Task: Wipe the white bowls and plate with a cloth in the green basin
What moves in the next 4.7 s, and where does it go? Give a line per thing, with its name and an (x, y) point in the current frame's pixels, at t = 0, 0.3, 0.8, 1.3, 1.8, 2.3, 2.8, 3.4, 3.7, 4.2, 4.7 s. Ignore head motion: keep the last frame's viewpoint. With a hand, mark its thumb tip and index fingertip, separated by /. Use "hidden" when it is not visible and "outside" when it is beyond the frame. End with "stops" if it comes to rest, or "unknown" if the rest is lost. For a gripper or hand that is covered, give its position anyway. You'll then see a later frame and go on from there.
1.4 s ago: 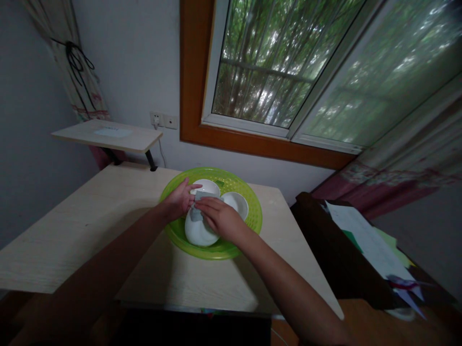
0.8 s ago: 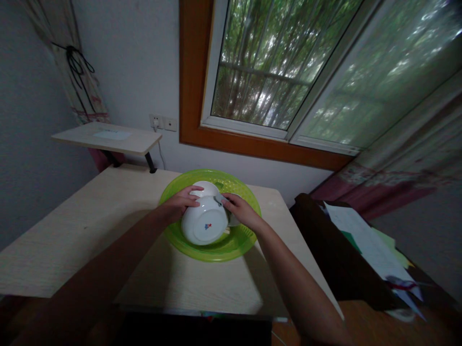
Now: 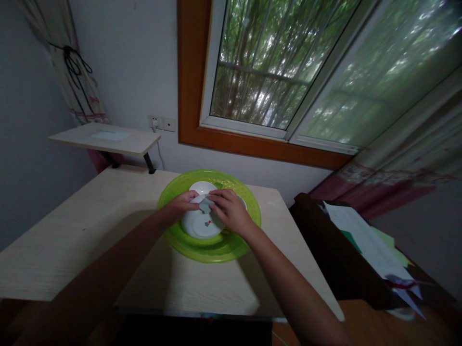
white plate with a small logo underneath: (204, 217) (205, 214) (210, 209) (210, 214) (208, 214) (205, 213) (208, 203) (211, 212) (210, 214) (208, 213) (204, 201)
small grey cloth: (206, 205) (213, 198) (227, 191) (220, 194) (213, 200) (211, 199) (229, 191) (227, 193) (222, 197) (211, 203) (225, 194)
left hand: (204, 208)/(201, 203) (201, 201)/(199, 198) (202, 201)/(199, 195) (207, 211)/(205, 199) (206, 210)/(201, 199) (204, 210)/(200, 199) (200, 198)/(194, 192) (203, 214)/(204, 195) (205, 215)/(206, 197) (206, 213)/(200, 201) (201, 200)/(192, 190)
right hand: (213, 205)/(207, 199) (219, 198)/(213, 193) (229, 192)/(225, 192) (223, 194)/(219, 194) (218, 200)/(211, 193) (215, 203)/(211, 190) (230, 192)/(226, 188) (228, 195)/(227, 193) (223, 197)/(223, 195) (216, 206)/(209, 201) (228, 194)/(225, 190)

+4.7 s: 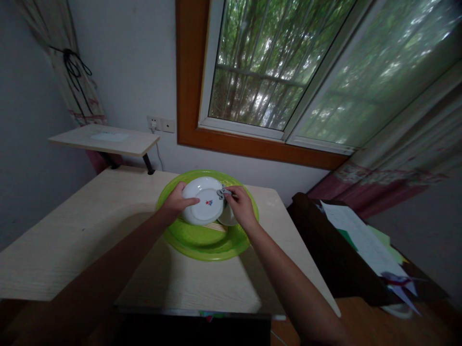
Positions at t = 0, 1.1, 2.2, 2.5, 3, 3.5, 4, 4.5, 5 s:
white plate with a small logo underneath: (203, 201) (201, 204) (203, 206) (204, 208) (204, 209) (202, 196) (209, 204) (208, 214) (204, 214)
small grey cloth: (223, 193) (212, 199) (219, 193) (214, 194) (216, 193) (223, 193) (229, 194) (220, 195) (209, 202)
left hand: (200, 200)/(191, 190) (200, 200)/(192, 192) (201, 204)/(193, 194) (202, 206)/(195, 195) (202, 207)/(196, 196) (194, 192)/(189, 185) (200, 207)/(196, 192) (202, 214)/(202, 198) (203, 213)/(199, 201)
right hand: (226, 194)/(223, 190) (217, 201)/(212, 191) (222, 193)/(217, 188) stops

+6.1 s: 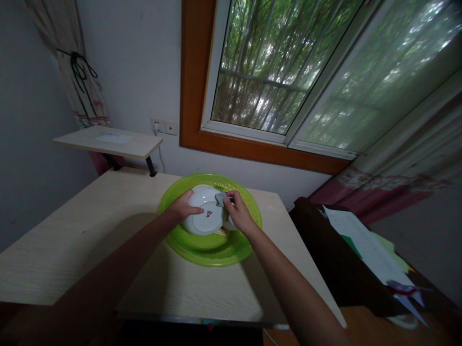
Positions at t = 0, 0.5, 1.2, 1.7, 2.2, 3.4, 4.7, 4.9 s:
white plate with a small logo underneath: (205, 211) (208, 215) (204, 211) (206, 206) (211, 216) (210, 200) (209, 214) (209, 212)
left hand: (204, 210)/(199, 199) (204, 214)/(205, 195) (204, 207)/(196, 198) (201, 201)/(195, 192) (206, 219)/(208, 199) unknown
right hand: (225, 199)/(225, 197) (222, 201)/(222, 199) (222, 201)/(222, 198) (227, 198)/(228, 195) (225, 202)/(224, 198) (231, 194)/(232, 191) (222, 202)/(221, 198) (223, 201)/(222, 197)

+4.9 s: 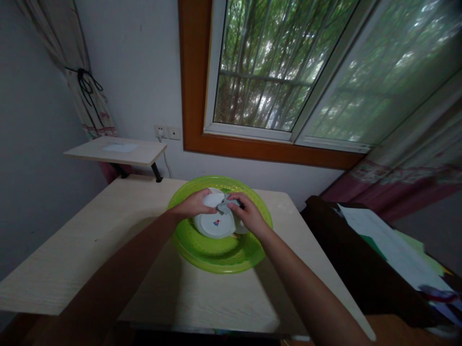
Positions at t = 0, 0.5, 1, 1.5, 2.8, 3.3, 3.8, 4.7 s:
white plate with a small logo underneath: (216, 216) (214, 201) (219, 213) (218, 216) (216, 212) (215, 216) (214, 204) (218, 215)
small grey cloth: (226, 206) (233, 199) (232, 202) (227, 207) (228, 206) (224, 210) (230, 201) (227, 209)
left hand: (216, 213)/(215, 199) (209, 194)/(204, 185) (213, 213)/(214, 192) (213, 219)/(216, 199) (213, 210)/(212, 192) (217, 213)/(214, 201) (212, 197)/(205, 189) (215, 214)/(217, 195)
right hand: (229, 205)/(228, 200) (235, 200)/(236, 194) (235, 202)/(237, 198) (230, 206)/(231, 202) (231, 206)/(232, 200) (226, 210)/(224, 203) (233, 203)/(234, 194) (230, 210)/(229, 202)

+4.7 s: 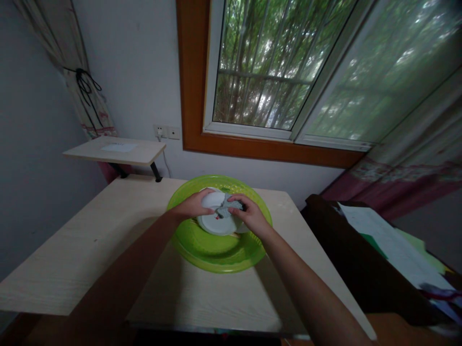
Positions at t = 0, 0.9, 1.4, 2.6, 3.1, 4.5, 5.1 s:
white plate with a small logo underneath: (218, 214) (219, 204) (218, 214) (218, 208) (218, 208) (215, 202) (215, 206)
small grey cloth: (227, 209) (230, 201) (228, 206) (233, 201) (233, 201) (232, 199) (224, 203)
left hand: (215, 213)/(218, 194) (214, 200)/(208, 191) (216, 210)/(216, 193) (213, 199)/(208, 187) (212, 196)/(209, 188) (212, 195)/(204, 188) (213, 194)/(209, 193)
right hand: (230, 209)/(229, 201) (234, 202)/(234, 194) (230, 209)/(230, 200) (236, 202)/(236, 194) (236, 202)/(236, 194) (234, 200)/(236, 198) (229, 208)/(220, 203)

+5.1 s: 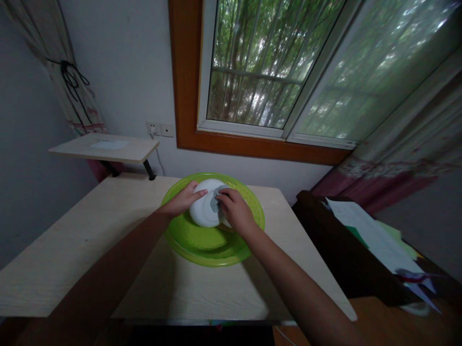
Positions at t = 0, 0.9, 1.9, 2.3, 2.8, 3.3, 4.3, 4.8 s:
white plate with a small logo underneath: (209, 203) (208, 201) (204, 204) (206, 200) (206, 209) (208, 212) (198, 186) (194, 177)
small grey cloth: (217, 200) (214, 207) (213, 200) (206, 216) (224, 206) (216, 198) (219, 225) (217, 234)
left hand: (207, 191)/(203, 190) (203, 188)/(198, 189) (200, 191)/(197, 190) (200, 191)/(197, 189) (203, 201)/(202, 195) (205, 206)/(205, 199) (183, 178)/(179, 181) (182, 177)/(176, 179)
right hand: (222, 204)/(213, 200) (219, 208)/(216, 203) (220, 205)/(214, 199) (213, 217)/(205, 213) (231, 195)/(229, 190) (224, 201)/(216, 194) (217, 222)/(209, 221) (218, 233)/(209, 232)

